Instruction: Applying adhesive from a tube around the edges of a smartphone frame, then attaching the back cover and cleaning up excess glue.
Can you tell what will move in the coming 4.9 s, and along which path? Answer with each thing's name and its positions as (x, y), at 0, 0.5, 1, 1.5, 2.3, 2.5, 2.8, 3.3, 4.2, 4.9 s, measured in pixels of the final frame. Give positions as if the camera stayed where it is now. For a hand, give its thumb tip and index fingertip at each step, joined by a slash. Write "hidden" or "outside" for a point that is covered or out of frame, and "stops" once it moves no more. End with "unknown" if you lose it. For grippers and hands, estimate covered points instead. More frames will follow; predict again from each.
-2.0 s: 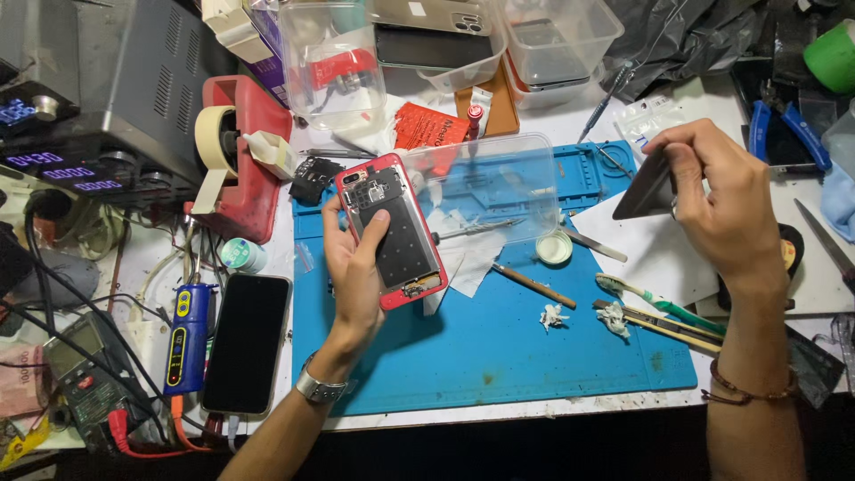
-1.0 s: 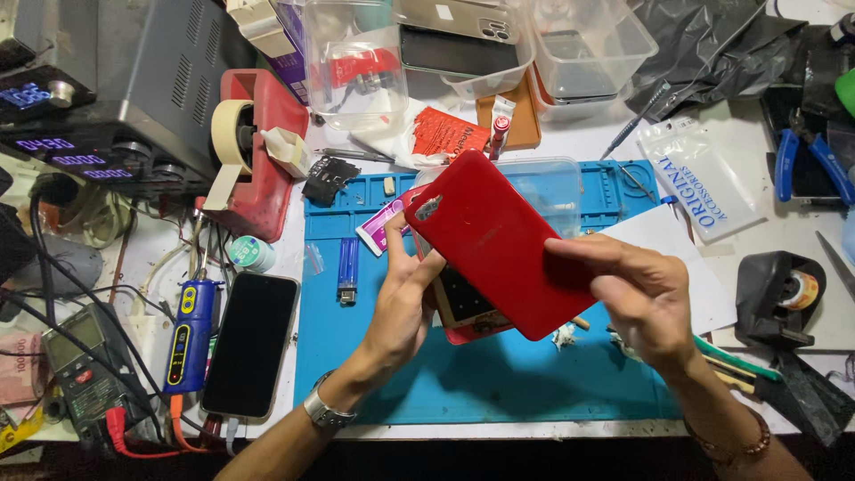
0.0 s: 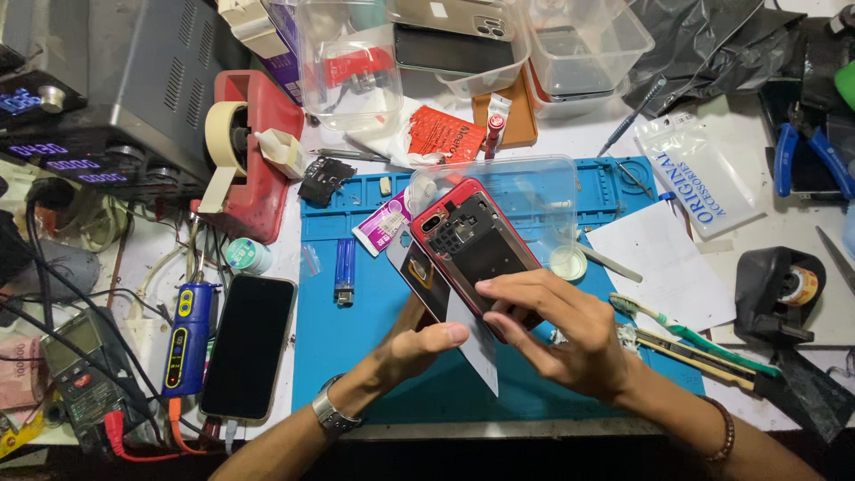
red smartphone body with exposed internals: (477, 247) (486, 248) (488, 254) (485, 254) (502, 270) (502, 271) (505, 272) (500, 270) (457, 235) (431, 235)
red phone back cover with grey inner side: (450, 310) (457, 319) (464, 322) (464, 321) (474, 327) (475, 326) (478, 325) (471, 315) (431, 282) (365, 259)
left hand: (465, 342)/(489, 342) (492, 365)/(499, 272) (503, 375)/(500, 281) (507, 378)/(496, 293) (517, 386)/(506, 299) (516, 385)/(494, 257) (521, 383)/(502, 263) (501, 352)/(479, 240) (449, 299)/(465, 292) (335, 238)/(381, 224)
right hand: (493, 325)/(488, 296) (467, 301)/(453, 285) (479, 303)/(482, 277) (472, 287)/(485, 288) (477, 285)/(507, 212) (479, 287)/(505, 215) (481, 288)/(513, 222) (476, 287)/(510, 202) (452, 381)/(463, 305) (723, 197)/(719, 240)

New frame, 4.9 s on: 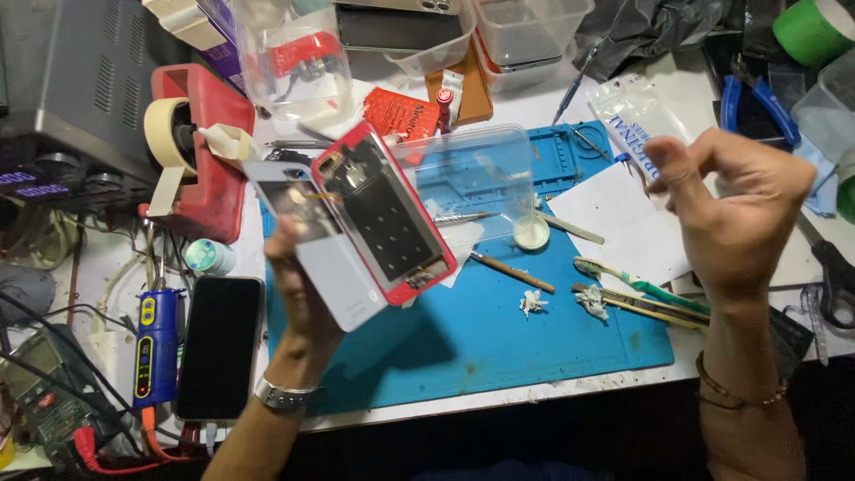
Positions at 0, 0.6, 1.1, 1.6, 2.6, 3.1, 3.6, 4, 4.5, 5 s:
red smartphone body with exposed internals: (382, 214) (198, 157) (279, 188) (350, 199) (319, 192) (330, 203) (352, 212) (369, 222) (380, 236) (395, 249)
red phone back cover with grey inner side: (317, 244) (109, 189) (206, 209) (284, 218) (253, 219) (272, 220) (313, 231) (324, 229) (330, 239) (345, 244)
clear plastic tub holding a screwdriver: (470, 190) (470, 190) (470, 190) (470, 190) (508, 190) (632, 185) (655, 163) stops
small white adhesive tube: (452, 88) (452, 88) (452, 88) (452, 88) (452, 88) (452, 88) (447, 88) (454, 88) (483, 112) (438, 185)
left hand: (280, 226)/(331, 209) (227, 257)/(32, 155) (283, 302)/(154, 189) (259, 207)/(325, 157) (240, 228)/(288, 158) (243, 199)/(302, 156) (294, 195)/(348, 165) (310, 201)/(380, 179) (301, 209)/(399, 185) (313, 217)/(425, 216)
right hand: (652, 146)/(655, 189) (514, 264)/(505, 246) (786, 77)/(786, 128) (832, 157)/(836, 175) (585, 182)/(585, 188) (658, 133)/(669, 123) (464, 134)/(464, 109) (461, 135)/(462, 117) (500, 128)/(502, 98) (458, 205)/(459, 171)

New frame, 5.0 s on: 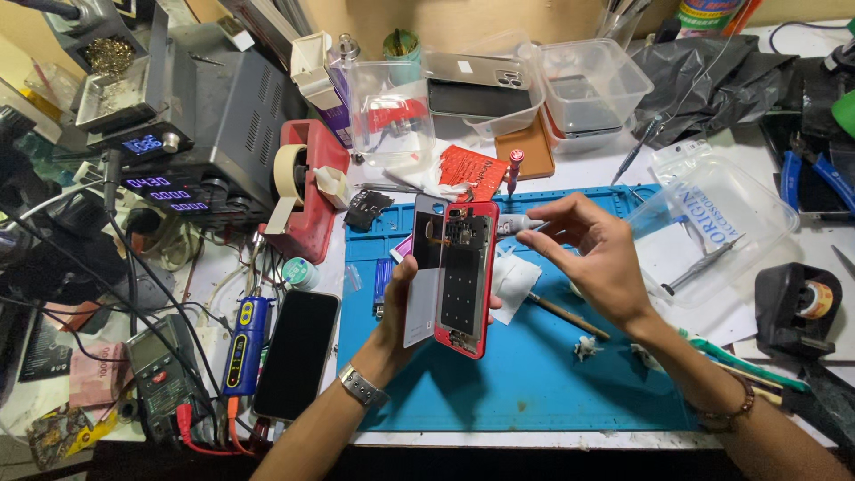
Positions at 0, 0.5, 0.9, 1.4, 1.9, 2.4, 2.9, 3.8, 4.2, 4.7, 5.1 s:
red smartphone body with exposed internals: (466, 278) (466, 283) (465, 281) (458, 277) (460, 276) (458, 269) (472, 286) (477, 281) (485, 286) (489, 292) (495, 301)
red phone back cover with grey inner side: (425, 270) (425, 272) (424, 270) (418, 267) (421, 267) (417, 261) (430, 274) (429, 267) (437, 271) (443, 272) (452, 284)
small white adhesive tube: (518, 223) (522, 211) (521, 198) (507, 202) (507, 202) (507, 202) (507, 202) (548, 174) (538, 196) (526, 211) (518, 220)
left hand: (404, 244)/(493, 253) (411, 243)/(484, 268) (413, 242)/(484, 263) (406, 239)/(476, 257) (406, 247)/(476, 253) (406, 231)/(476, 246) (426, 254)/(488, 259) (424, 251)/(497, 243) (438, 251)/(510, 249) (455, 245)/(514, 249) (463, 256)/(522, 268)
right hand: (525, 245)/(528, 217) (542, 240)/(544, 228) (549, 235)/(551, 231) (533, 263)/(527, 267) (528, 264)/(523, 274) (549, 243)/(558, 280) (555, 227)/(546, 245) (603, 216)/(583, 220) (560, 238)/(554, 219) (544, 245)/(538, 225) (539, 250)/(529, 242)

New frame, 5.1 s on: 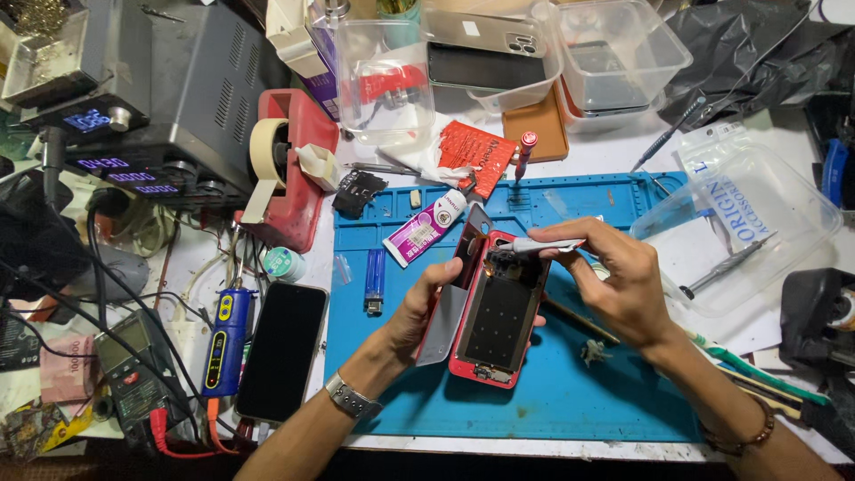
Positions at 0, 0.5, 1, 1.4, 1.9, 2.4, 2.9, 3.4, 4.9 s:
small white adhesive tube: (541, 244) (529, 260) stops
left hand: (465, 259)/(530, 269) (476, 271)/(532, 284) (482, 265)/(534, 288) (485, 265)/(518, 300) (490, 270)/(532, 301) (480, 266)/(534, 294) (486, 261)/(525, 307) (493, 263)/(521, 309) (487, 277)/(536, 303)
right hand: (551, 252)/(541, 243) (549, 267)/(530, 264) (551, 270)/(530, 266) (551, 274)/(531, 273) (548, 270)/(533, 270) (548, 265)/(529, 265) (552, 271)/(530, 268) (553, 272)/(532, 269) (553, 278)/(528, 273)

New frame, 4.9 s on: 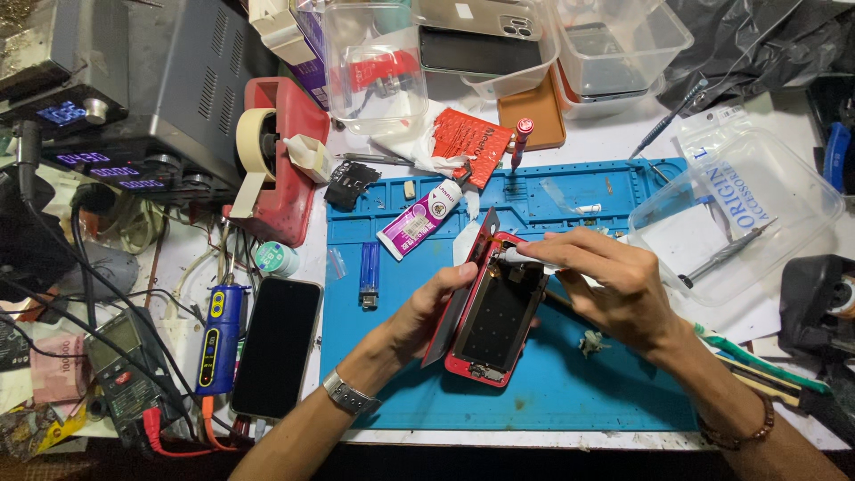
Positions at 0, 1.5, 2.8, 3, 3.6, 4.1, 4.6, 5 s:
small white adhesive tube: (528, 255) (534, 250) (545, 240) (546, 240) (550, 235) stops
left hand: (483, 267)/(533, 293) (476, 272)/(537, 283) (479, 271)/(540, 297) (477, 269)/(539, 300) (474, 271)/(540, 291) (470, 264)/(538, 279) (467, 257)/(533, 277) (466, 253)/(531, 270)
right hand: (550, 267)/(524, 262) (557, 261)/(532, 255) (568, 247)/(541, 245) (567, 248)/(540, 244) (576, 244)/(546, 238) (579, 246)/(547, 238) stops

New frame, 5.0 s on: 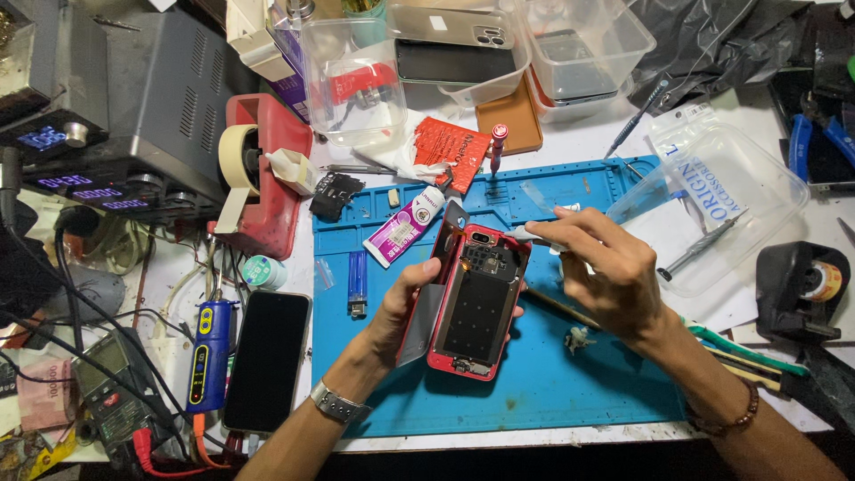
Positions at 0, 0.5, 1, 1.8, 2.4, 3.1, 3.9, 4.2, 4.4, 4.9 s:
red smartphone body with exposed internals: (478, 303) (476, 302) (473, 298) (467, 289) (464, 285) (455, 277) stops
red phone back cover with grey inner side: (430, 285) (428, 283) (424, 278) (412, 272) (407, 268) (398, 261) stops
small white adhesive tube: (534, 234) (538, 234) (542, 230) (546, 229) (538, 237) (527, 252) (522, 256) (528, 253) (536, 240) (520, 239)
left hand: (446, 258)/(512, 272) (443, 257)/(510, 265) (434, 253)/(502, 254) (426, 241)/(488, 241) (420, 235)/(481, 232) (392, 230)/(465, 223) (378, 211)/(466, 217) (381, 210)/(471, 219) (379, 214)/(469, 220) (380, 216)/(460, 219)
right hand: (562, 245)/(532, 237) (567, 240)/(533, 235) (572, 238)/(539, 235) (576, 234)/(540, 230) (566, 243)/(535, 242) (546, 253)/(519, 251) (544, 262)/(517, 266) (537, 256)/(518, 253) (536, 251)/(520, 239) (528, 255)/(521, 243)

